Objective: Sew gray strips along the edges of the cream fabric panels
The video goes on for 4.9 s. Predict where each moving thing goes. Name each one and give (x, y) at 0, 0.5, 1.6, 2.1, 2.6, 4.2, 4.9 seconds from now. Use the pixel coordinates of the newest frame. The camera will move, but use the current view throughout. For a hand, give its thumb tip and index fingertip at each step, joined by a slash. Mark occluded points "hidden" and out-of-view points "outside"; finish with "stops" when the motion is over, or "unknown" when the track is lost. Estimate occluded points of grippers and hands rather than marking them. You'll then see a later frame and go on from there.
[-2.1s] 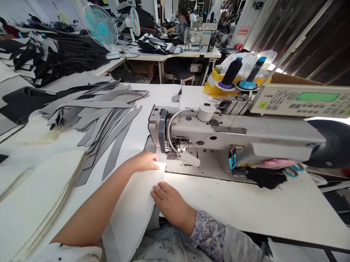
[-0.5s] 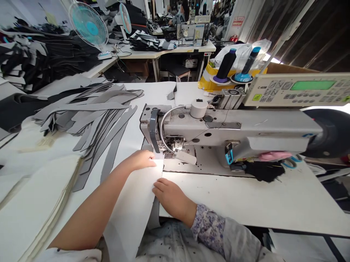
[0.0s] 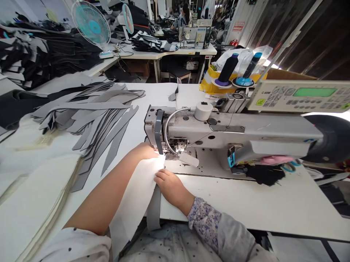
cream fabric panel: (135, 198) (138, 191) (134, 162) (137, 153) (138, 143) (138, 132) (142, 115)
gray fabric strip: (155, 204) (157, 195) (160, 178) (162, 171) (162, 168) (161, 164) (165, 104)
right hand: (158, 182)/(154, 184) (161, 173)/(155, 172) (157, 206)/(152, 191) (159, 203)/(156, 192) (157, 203)/(156, 192) (156, 189)/(155, 179) (158, 177)/(156, 171)

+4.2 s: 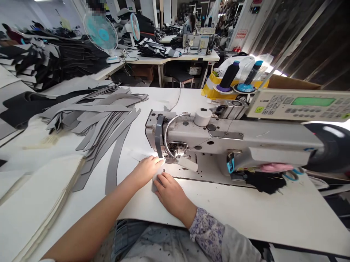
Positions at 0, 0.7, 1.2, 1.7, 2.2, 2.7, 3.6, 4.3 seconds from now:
cream fabric panel: (140, 135) (144, 119) (152, 110) (159, 101) (159, 101) (159, 101) (159, 101) hidden
gray fabric strip: (161, 167) (167, 108) (172, 102) (175, 99) stops
gray fabric strip: (117, 149) (117, 149) (117, 149) (136, 169) (153, 186) (153, 214) (145, 206) (155, 196)
left hand: (153, 168)/(161, 165) (159, 162)/(162, 163) unknown
right hand: (155, 192)/(154, 182) (158, 180)/(156, 174) (160, 181)/(156, 171) (160, 180)/(154, 173) (156, 185)/(149, 180) (161, 201)/(152, 196) (158, 187)/(149, 180) (148, 238)/(144, 234)

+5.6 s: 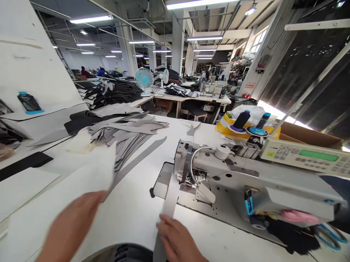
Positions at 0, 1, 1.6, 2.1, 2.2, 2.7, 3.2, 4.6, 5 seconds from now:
gray fabric strip: (167, 215) (170, 250) (169, 250) (168, 237) (167, 235) (168, 225) (171, 226) (178, 196) (179, 194)
cream fabric panel: (77, 193) (154, 228) (156, 224) (156, 218) (156, 217) (157, 213) (159, 189) (164, 167) (166, 162)
left hand: (93, 203)/(104, 195) (169, 190)/(160, 189) (173, 189)/(168, 187) (176, 183)/(174, 182) (176, 183)/(173, 182) (174, 177)/(174, 175) (168, 210)/(167, 218) (172, 192)/(171, 198) (172, 190)/(176, 189)
right hand: (166, 238)/(157, 226) (170, 223)/(166, 218) (172, 223)/(169, 220) (174, 214)/(171, 214) (173, 213)/(170, 213) (175, 203)/(172, 204) (173, 218)/(172, 220) (167, 226)/(167, 213) (168, 225)/(168, 208)

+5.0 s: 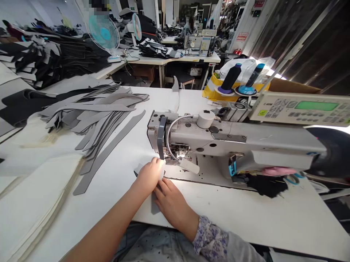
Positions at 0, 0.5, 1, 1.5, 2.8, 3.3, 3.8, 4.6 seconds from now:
gray fabric strip: (162, 172) (161, 173) (160, 175) (161, 169) hidden (174, 100) stops
gray fabric strip: (109, 148) (109, 148) (109, 148) (109, 148) (109, 148) (112, 145) (156, 201) (157, 208)
cream fabric panel: (139, 144) (140, 142) (141, 136) (142, 132) hidden (155, 103) stops
left hand: (156, 168)/(160, 166) (153, 171)/(156, 173) (158, 170)/(161, 168) (157, 166)/(161, 167) unknown
right hand: (154, 201)/(153, 187) (154, 201)/(152, 189) (161, 189)/(157, 189) (160, 185)/(157, 180) (166, 180)/(159, 175) (165, 180)/(156, 175) (158, 198)/(152, 193) (159, 214)/(152, 207)

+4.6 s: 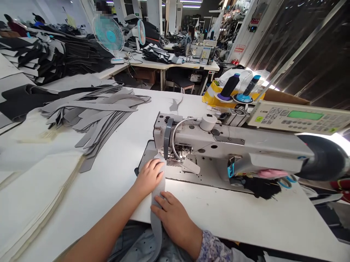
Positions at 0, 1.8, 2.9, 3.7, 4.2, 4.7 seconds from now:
gray fabric strip: (157, 207) (150, 207) (150, 211) (154, 221) stops
cream fabric panel: hidden hidden (120, 191) (133, 212) stops
right hand: (158, 213)/(151, 207) (146, 241)/(144, 236) (159, 202)/(148, 193) (158, 192)/(155, 193) (157, 193)/(154, 197) (157, 193)/(154, 197)

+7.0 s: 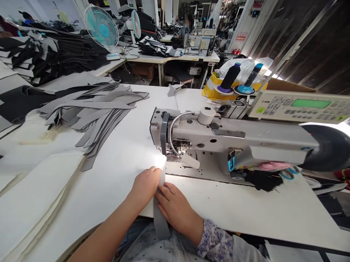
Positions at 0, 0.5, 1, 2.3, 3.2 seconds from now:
gray fabric strip: (161, 179) (162, 174) (161, 173) (162, 165) (168, 105)
cream fabric panel: (139, 159) (140, 149) (141, 144) (142, 130) (150, 112)
left hand: (153, 176)/(157, 178) (158, 169)/(161, 169) (156, 167)/(155, 171) (158, 163)/(162, 163) (160, 153)/(161, 153)
right hand: (158, 205)/(155, 194) (153, 196)/(153, 181) (155, 207)/(155, 196) (159, 180)/(158, 179) (162, 175)/(158, 166)

